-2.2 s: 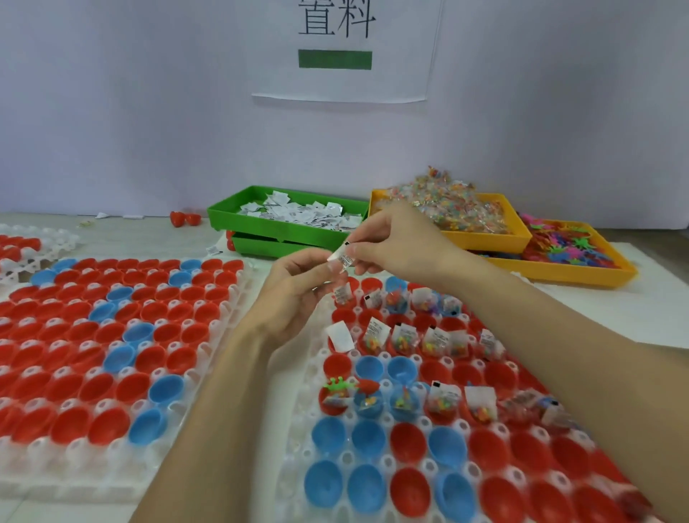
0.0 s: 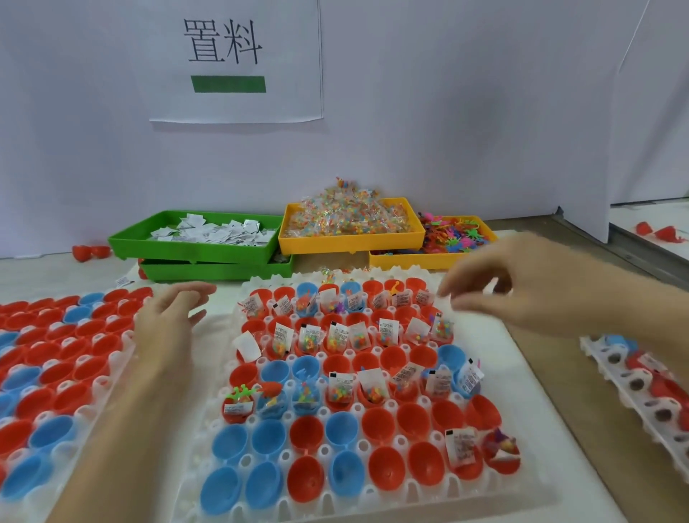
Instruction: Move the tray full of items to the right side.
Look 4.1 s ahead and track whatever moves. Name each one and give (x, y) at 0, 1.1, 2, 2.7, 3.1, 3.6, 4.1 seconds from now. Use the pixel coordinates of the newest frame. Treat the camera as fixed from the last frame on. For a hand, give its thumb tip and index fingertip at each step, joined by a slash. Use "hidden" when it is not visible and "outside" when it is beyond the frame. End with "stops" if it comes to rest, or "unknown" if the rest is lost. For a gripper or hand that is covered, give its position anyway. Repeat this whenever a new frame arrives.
blue plastic toy: hidden hidden (470, 398) (455, 444) stops

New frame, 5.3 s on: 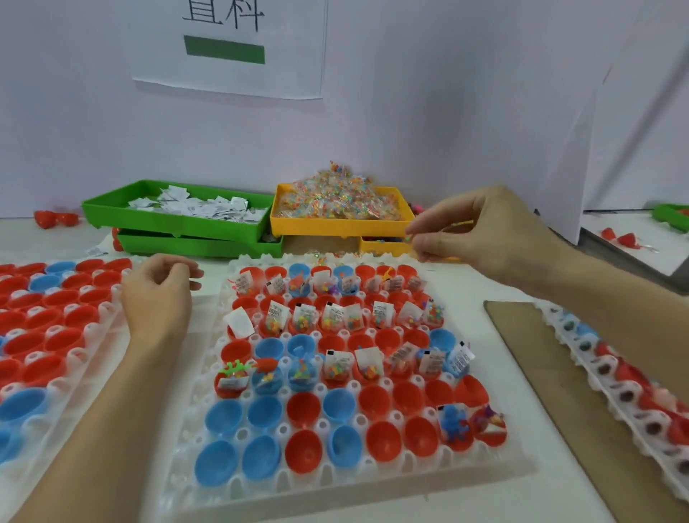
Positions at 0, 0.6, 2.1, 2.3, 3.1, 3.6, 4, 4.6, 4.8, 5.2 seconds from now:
small clear candy packet: (410, 239) (461, 437) (459, 426) (462, 427) (481, 433) (468, 432) (464, 425) stops
left hand: (177, 275)/(198, 264) (175, 276)/(199, 264) (176, 274)/(201, 267) (176, 274)/(200, 267) (426, 354)/(436, 367) (479, 420)/(456, 414) (476, 406)/(459, 407) (473, 402)/(462, 407) (474, 401)/(465, 414) (476, 406)/(463, 416)
right hand: (411, 243)/(407, 232) (456, 432)/(453, 431) outside/(256, 516) unknown

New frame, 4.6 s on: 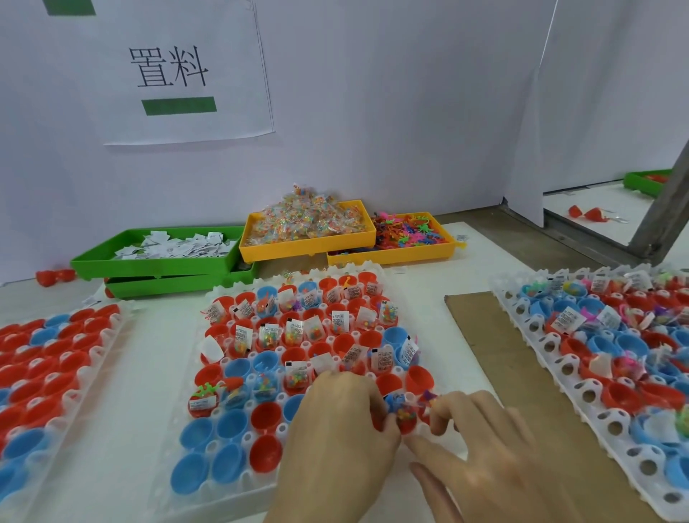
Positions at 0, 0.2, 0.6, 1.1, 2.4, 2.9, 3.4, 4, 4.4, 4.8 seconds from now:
left hand: (406, 392)/(399, 398) (406, 391)/(399, 404) (407, 396)/(398, 406) (392, 401)/(387, 415) (390, 383)/(397, 372) (394, 382)/(399, 373) (396, 381)/(401, 370) (408, 409)/(407, 386) (413, 398)/(404, 380) (406, 401)/(397, 375)
right hand: (425, 434)/(417, 449) (420, 427)/(408, 433) (407, 414)/(411, 433) (409, 429)/(400, 411) (400, 388)/(384, 397) (389, 400)/(376, 404) (386, 406)/(379, 406) (380, 384)/(360, 384) (399, 392)/(392, 391) (417, 372)/(407, 366)

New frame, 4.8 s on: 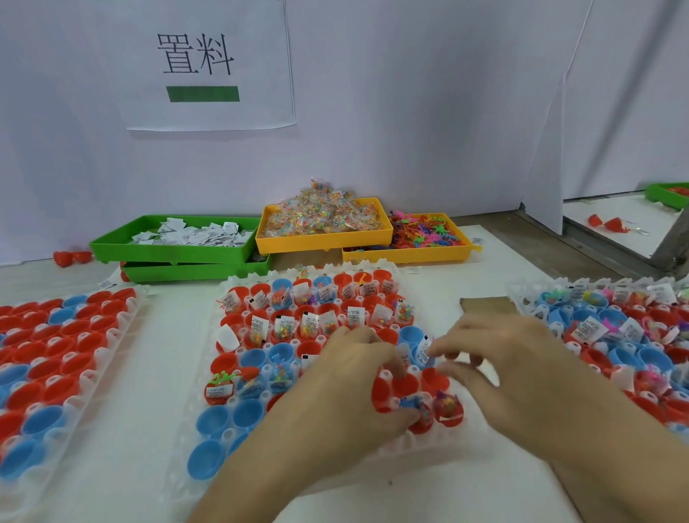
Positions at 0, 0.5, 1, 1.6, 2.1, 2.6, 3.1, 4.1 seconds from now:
white printed paper slip: hidden hidden hidden (218, 199) (320, 299) (337, 324) (342, 311) (346, 308)
left hand: (426, 401)/(418, 374) (244, 251)/(247, 258) (240, 233)/(242, 227) (230, 201)/(233, 203) (322, 283)/(322, 279) (345, 303)/(337, 295) (339, 307)/(337, 303) (342, 298)/(347, 295)
right hand: (437, 373)/(426, 366) (452, 241)/(436, 232) (432, 254)/(415, 255) (427, 255)/(411, 256) (410, 244)/(392, 248) (342, 315)/(335, 306) (343, 310)/(346, 309) (340, 292)/(340, 296)

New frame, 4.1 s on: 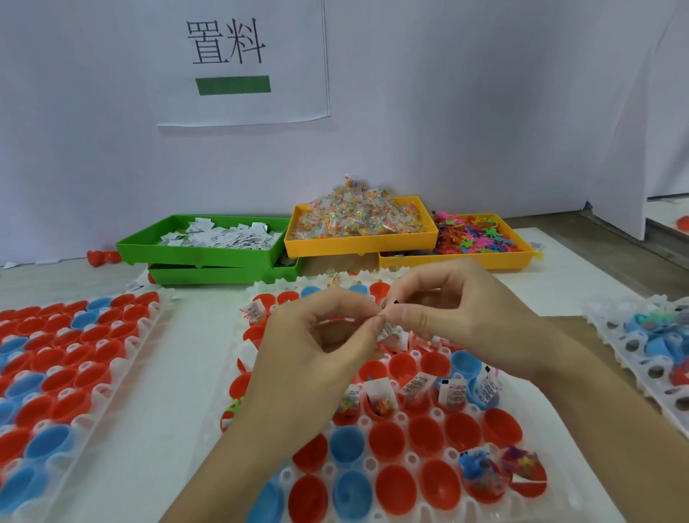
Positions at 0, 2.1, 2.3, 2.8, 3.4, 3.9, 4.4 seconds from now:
white printed paper slip: (388, 328) hidden hidden hidden (436, 465) stops
left hand: (386, 319)/(393, 317) (344, 322)/(354, 325) (344, 322)/(356, 323) (340, 322)/(355, 324) (283, 294)/(300, 294) (212, 307)/(229, 301) (209, 315)/(229, 307)

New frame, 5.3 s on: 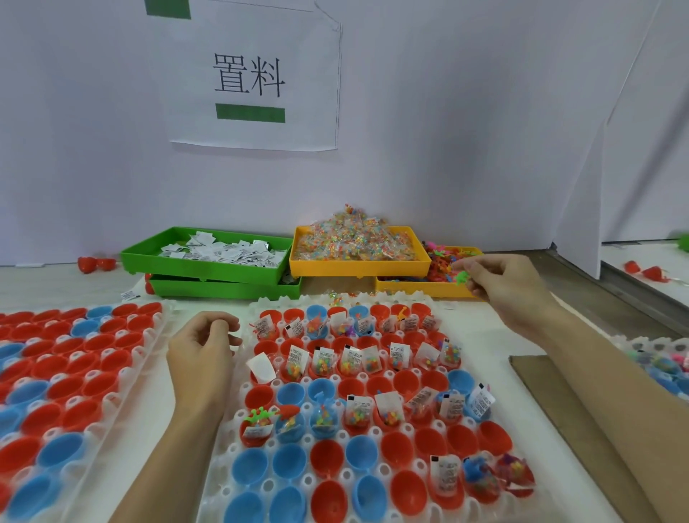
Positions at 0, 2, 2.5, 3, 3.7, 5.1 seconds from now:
green plastic toy: (463, 277) (436, 480) (435, 478) (445, 426) (446, 479) (444, 483)
left hand: (218, 325)/(239, 319) (219, 324)/(239, 320) (217, 320)/(238, 315) (452, 419)/(455, 416) (447, 453)/(459, 459) (292, 285)/(295, 297)
right hand: (468, 263)/(452, 267) outside (418, 478)/(442, 489) (446, 431)/(449, 433) (457, 452)/(451, 445) (470, 311)/(461, 311)

